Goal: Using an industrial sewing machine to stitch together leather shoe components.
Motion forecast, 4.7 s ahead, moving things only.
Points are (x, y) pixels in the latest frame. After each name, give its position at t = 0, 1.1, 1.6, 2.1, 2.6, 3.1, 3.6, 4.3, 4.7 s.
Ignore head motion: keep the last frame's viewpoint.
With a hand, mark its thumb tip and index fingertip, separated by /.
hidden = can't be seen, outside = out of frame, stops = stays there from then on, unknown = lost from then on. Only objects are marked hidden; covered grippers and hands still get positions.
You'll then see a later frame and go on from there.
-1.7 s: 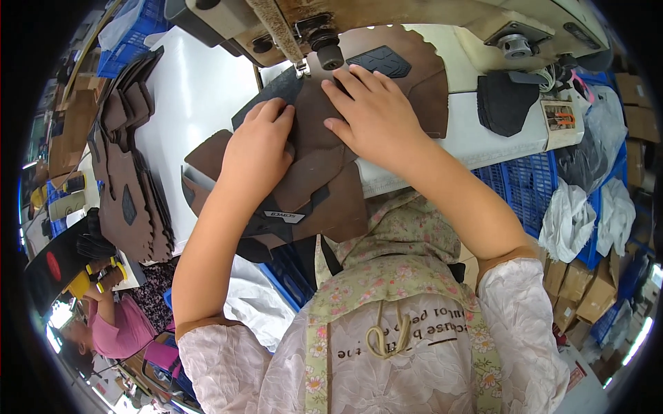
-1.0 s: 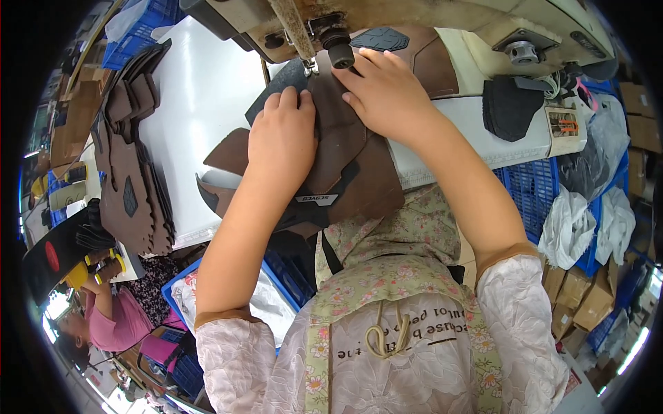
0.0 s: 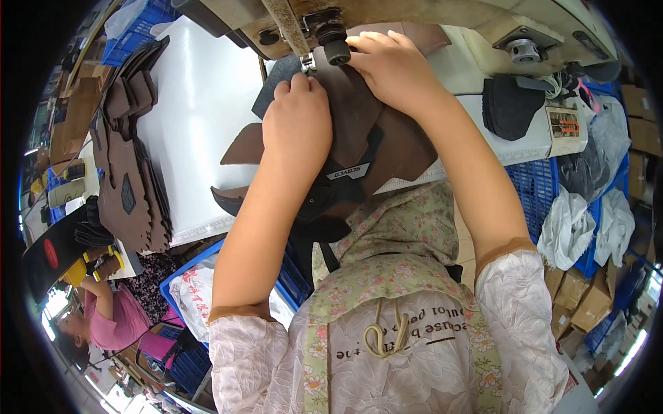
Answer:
brown leather shoe upper with black patches: (347, 109) (334, 102) (334, 98) (335, 94) (332, 93) (323, 91) (320, 84) (317, 84) (314, 83)
left hand: (314, 101)/(310, 90) (305, 128)/(315, 102) (309, 119)/(318, 98) (312, 105)/(312, 101) (306, 120)/(311, 103) (294, 119)/(301, 91) (286, 106)/(297, 79) (286, 106)/(297, 81) (278, 109)/(295, 82)
right hand: (359, 64)/(340, 53) (362, 130)/(351, 114) (365, 130)/(354, 106) (366, 121)/(354, 97) (360, 159)/(352, 111) (344, 150)/(342, 103) unknown

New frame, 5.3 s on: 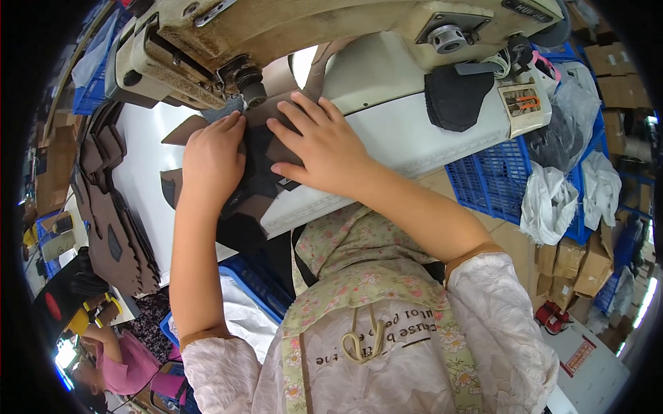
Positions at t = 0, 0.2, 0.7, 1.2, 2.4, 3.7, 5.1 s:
brown leather shoe upper with black patches: (259, 116) (253, 126) (270, 130) (267, 134) (266, 119) (268, 115) (270, 103)
left hand: (228, 143)/(239, 115) (220, 138)/(218, 124) (279, 153)/(247, 152) (236, 141)/(247, 123) (226, 155)/(259, 125) (219, 149)/(248, 124) (215, 133)/(242, 98)
right hand: (278, 168)/(275, 124) (279, 161)/(279, 122) (289, 120)/(289, 93) (282, 133)/(278, 114) (272, 161)/(268, 146) (263, 169)/(249, 151) (249, 150)/(235, 134)

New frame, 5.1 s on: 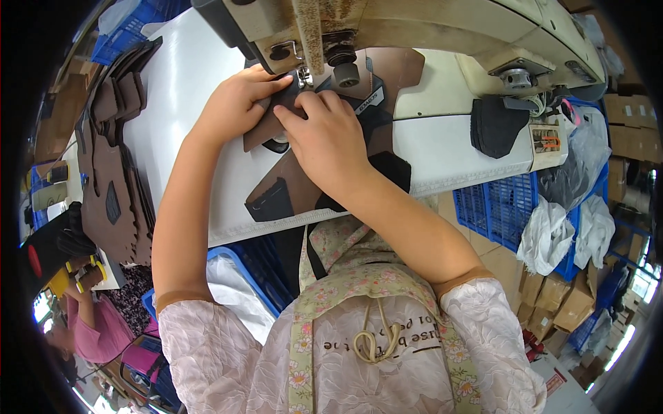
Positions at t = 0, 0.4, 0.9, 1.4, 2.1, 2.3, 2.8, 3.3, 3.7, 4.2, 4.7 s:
brown leather shoe upper with black patches: (323, 87) (312, 92) (317, 98) (314, 98) (315, 95) (315, 95) (313, 89) (312, 85) (311, 83) (312, 85) (311, 93)
left hand: (255, 103)/(293, 74) (271, 112)/(293, 81) (282, 103)/(288, 87) (284, 105)/(289, 89) (282, 103)/(286, 85) (282, 101)/(286, 83) (284, 94)/(288, 79) (286, 85)/(289, 74) (284, 85)/(286, 73) (281, 90)/(285, 77) (291, 120)/(281, 93)
right hand: (292, 129)/(281, 109) (320, 123)/(312, 114) (304, 139)/(302, 128) (314, 145)/(310, 130) (310, 146)/(305, 129) (310, 143)/(307, 127) (310, 135)/(306, 118) (310, 129)/(306, 107) (308, 127)/(303, 105) (310, 128)/(304, 109) (356, 113)/(328, 98)

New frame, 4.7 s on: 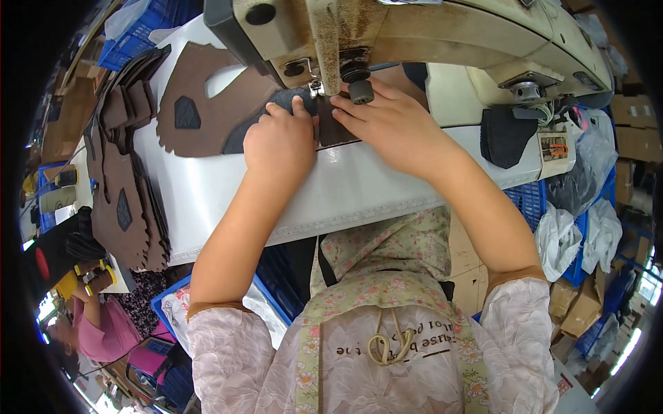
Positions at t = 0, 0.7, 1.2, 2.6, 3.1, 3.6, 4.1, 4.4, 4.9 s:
brown leather shoe upper with black patches: (323, 103) (320, 107) (321, 110) (313, 104) (313, 102) (307, 102) (302, 95) stops
left hand: (304, 130)/(293, 103) (298, 140)/(296, 94) (297, 144)/(294, 97) (296, 122)/(293, 86) (274, 136)/(294, 113) (277, 144)/(296, 128) (284, 137)/(303, 116) (285, 136)/(304, 114) (291, 134)/(305, 118)
right hand: (368, 125)/(340, 110) (353, 129)/(332, 109) (354, 135)/(333, 117) (354, 125)/(337, 111) (355, 121)/(336, 109) (354, 126)/(339, 119) (353, 116)/(338, 109) (352, 112)/(337, 107) (346, 110)/(340, 105)

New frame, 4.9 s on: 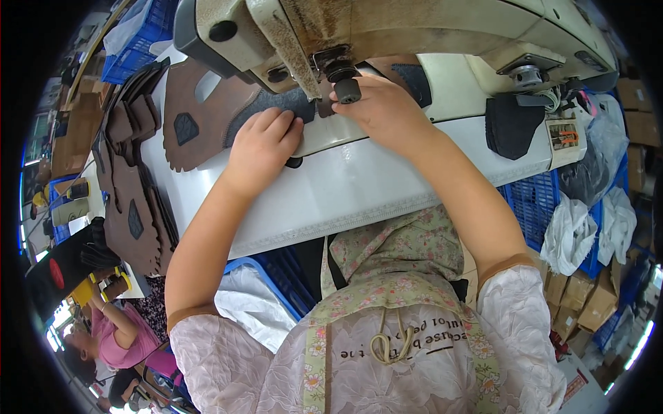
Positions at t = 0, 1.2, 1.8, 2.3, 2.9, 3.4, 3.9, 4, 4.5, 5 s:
brown leather shoe upper with black patches: (295, 99) (242, 94) (233, 99) (231, 96) (230, 96) (230, 94) (230, 92) (225, 95) (218, 101) (219, 101)
dark gray sewing machine handwheel: (603, 81) (603, 81) (603, 81) (603, 81) (603, 81) (603, 81) (603, 81) (603, 81) (588, 51) (599, 59)
left hand: (290, 138)/(302, 121) (291, 115)/(300, 100) (293, 111)/(301, 101) (297, 110)/(299, 104) (297, 110)/(297, 106) (298, 109)/(298, 105) (299, 104)/(299, 101) (296, 106)/(298, 103) (284, 112)/(293, 101) (283, 113)/(293, 100)
right hand: (342, 109)/(335, 106) (342, 94)/(331, 89) (345, 97)/(335, 92) (332, 95)/(331, 86) (345, 96)/(338, 93) (345, 95)/(337, 91) (347, 97)/(337, 90) (361, 118)/(351, 109) (601, 45)/(599, 44) unknown

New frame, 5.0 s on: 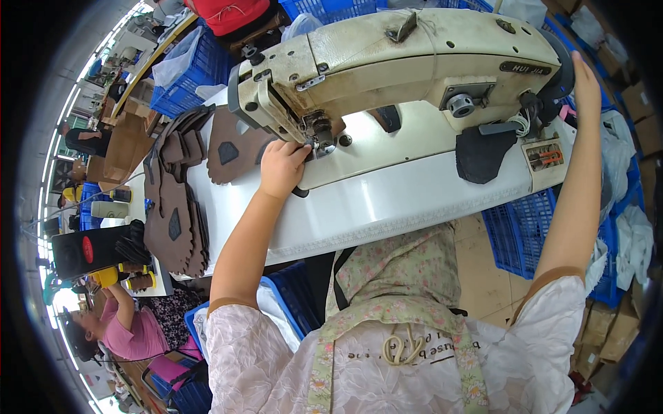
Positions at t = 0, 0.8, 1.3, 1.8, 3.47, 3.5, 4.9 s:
brown leather shoe upper with black patches: (254, 145) (253, 145) (253, 146) (254, 145) (273, 155) (275, 156) (239, 174)
orange-handled thread snips: (547, 158) hidden hidden (543, 155) (256, 163) (256, 162) (295, 166)
left hand: (301, 159)/(309, 149) (302, 158)/(310, 149) (301, 159)/(308, 149) (291, 155)/(302, 143) (336, 153)/(332, 145) (337, 152)/(333, 143) (280, 170)/(276, 159)
right hand: (576, 53)/(572, 57) (560, 96)/(561, 97) (567, 92)/(560, 97) (547, 148)/(545, 142) (279, 156)/(303, 106) (287, 151)/(303, 109) (296, 146)/(290, 154)

